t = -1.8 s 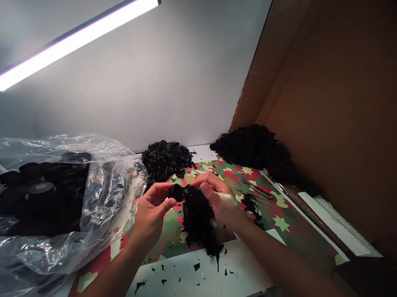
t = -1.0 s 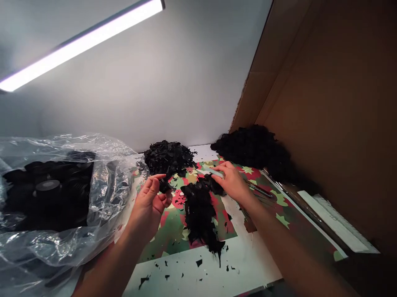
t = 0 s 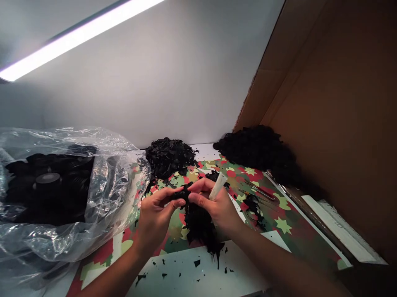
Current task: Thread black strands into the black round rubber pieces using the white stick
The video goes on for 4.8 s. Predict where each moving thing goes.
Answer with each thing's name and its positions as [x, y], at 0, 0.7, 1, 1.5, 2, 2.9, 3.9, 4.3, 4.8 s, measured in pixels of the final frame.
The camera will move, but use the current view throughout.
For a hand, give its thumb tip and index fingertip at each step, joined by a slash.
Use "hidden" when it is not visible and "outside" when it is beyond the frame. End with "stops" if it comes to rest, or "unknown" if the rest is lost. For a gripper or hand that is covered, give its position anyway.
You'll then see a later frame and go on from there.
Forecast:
white stick tool: [217, 186] [201, 202] [205, 197] [212, 190] [203, 185] [212, 184] [214, 186] [208, 190] [232, 162]
black round rubber piece: [184, 196] [184, 197] [188, 201] [186, 197] [187, 200] [185, 196] [185, 192] [185, 195] [180, 188]
left hand: [185, 197]/[184, 190] [192, 205]/[193, 206] [199, 219]/[200, 217] [191, 205]/[190, 200] [192, 206]/[190, 206] [189, 202]/[187, 190] [187, 199]/[180, 183] [189, 202]/[181, 182] [184, 192]/[180, 182]
right hand: [191, 190]/[191, 192] [190, 197]/[190, 201] [204, 191]/[203, 195] [191, 193]/[193, 196] [196, 192]/[196, 198] [189, 196]/[191, 203] [195, 186]/[196, 190] [189, 194]/[194, 195] [221, 169]/[221, 171]

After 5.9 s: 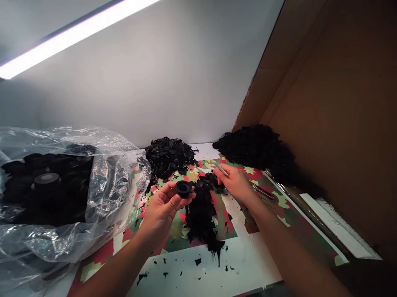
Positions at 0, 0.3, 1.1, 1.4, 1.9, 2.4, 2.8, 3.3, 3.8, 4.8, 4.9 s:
white stick tool: [221, 169] [211, 176] [208, 179] [201, 184] [206, 174] [217, 191] [215, 203] [207, 193] [219, 197] [200, 189] [200, 189]
black round rubber piece with ragged edges: hidden hidden hidden hidden [187, 187] [181, 190] [179, 191] [184, 192] [186, 190] [183, 194] [183, 194]
left hand: [183, 192]/[185, 186] [184, 192]/[185, 191] [53, 139]/[45, 153] [185, 196]/[184, 181] [187, 191]/[184, 179] [188, 194]/[180, 187] [187, 194]/[178, 188] [190, 196]/[179, 191] [184, 188]/[185, 181] [188, 195]/[189, 186] [189, 196]/[189, 185]
right hand: [214, 168]/[221, 181] [205, 175]/[213, 186] [203, 187]/[211, 187] [201, 199]/[203, 190] [195, 186]/[199, 182] [196, 184]/[192, 185] [192, 193]/[193, 197] [199, 182]/[195, 186] [200, 186]/[192, 186] [196, 186]/[191, 193] [194, 187]/[189, 193]

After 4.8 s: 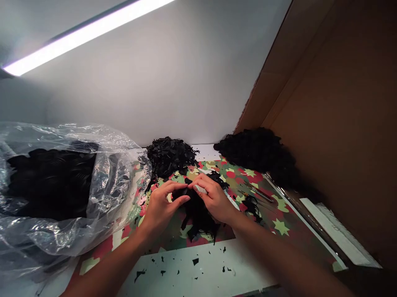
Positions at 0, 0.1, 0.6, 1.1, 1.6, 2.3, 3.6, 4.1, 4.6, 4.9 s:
white stick tool: [200, 189] [199, 189] [199, 202] [206, 176] [198, 201] [210, 172] [222, 213] [221, 205] [214, 221] [213, 217]
right hand: [195, 186]/[190, 193] [194, 188]/[188, 193] [191, 191]/[187, 191] [206, 177]/[205, 179] [193, 191]/[187, 191] [204, 178]/[203, 182] [192, 196]/[192, 197] [192, 198]/[193, 199] [191, 199]/[189, 202] [195, 192]/[191, 194]

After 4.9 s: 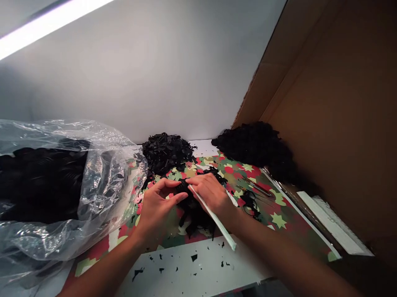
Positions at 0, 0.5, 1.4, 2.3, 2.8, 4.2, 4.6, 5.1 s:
white stick tool: [211, 214] [220, 209] [220, 206] [219, 195] [223, 187] [224, 201] [214, 223] [211, 174]
black round rubber piece with ragged edges: [182, 188] [181, 188] [180, 192] [182, 188] [181, 187] [182, 187] [180, 193] [171, 179]
left hand: [186, 193]/[180, 186] [184, 191]/[180, 185] [181, 191]/[183, 190] [184, 192]/[183, 190] [184, 191]/[179, 185] [184, 192]/[178, 185] [184, 194]/[180, 197] [173, 183]/[167, 175]
right hand: [193, 189]/[188, 191] [191, 194]/[191, 199] [191, 197]/[190, 200] [195, 180]/[193, 184] [192, 185]/[196, 192] [191, 192]/[194, 198] [189, 192]/[188, 200] [210, 173]/[210, 177]

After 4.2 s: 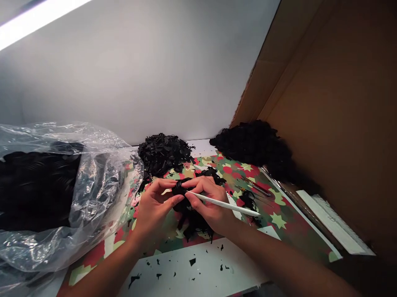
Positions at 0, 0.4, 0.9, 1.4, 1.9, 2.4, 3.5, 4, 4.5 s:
white stick tool: [221, 204] [212, 227] [209, 175] [206, 211] [228, 178] [214, 205] [210, 192] [185, 235] [186, 232]
black round rubber piece with ragged edges: [179, 190] [177, 196] [168, 182] [178, 188] [176, 185] [174, 186] [177, 189] [178, 196] [179, 194]
left hand: [181, 195]/[175, 188] [181, 197]/[177, 200] [170, 186]/[163, 177] [176, 186]/[176, 179] [178, 188]/[176, 172] [179, 190]/[176, 175] [176, 188]/[180, 182] [176, 190]/[175, 198] [165, 178]/[164, 186]
right hand: [188, 194]/[191, 201] [185, 195]/[184, 203] [208, 174]/[208, 178] [193, 183]/[184, 184] [210, 168]/[193, 181] [186, 195]/[189, 200] [195, 180]/[186, 176] [181, 202]/[192, 213] [171, 219]/[180, 211]

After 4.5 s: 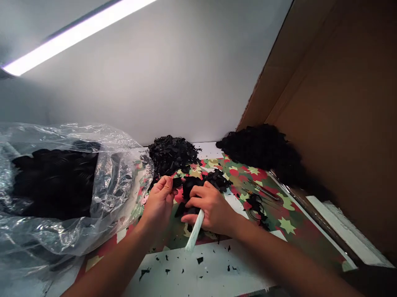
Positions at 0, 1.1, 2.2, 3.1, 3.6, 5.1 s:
white stick tool: [195, 229] [205, 205] [195, 202] [218, 179] [219, 173] [224, 212]
left hand: [176, 176]/[174, 185] [192, 196]/[186, 197] [192, 195]/[185, 201] [187, 190]/[189, 193] [183, 186]/[187, 190] [188, 192]/[188, 197]
right hand: [180, 216]/[189, 209] [192, 191]/[189, 193] [198, 188]/[198, 192] [194, 190]/[198, 197] [196, 186]/[202, 195] [195, 197]/[193, 201]

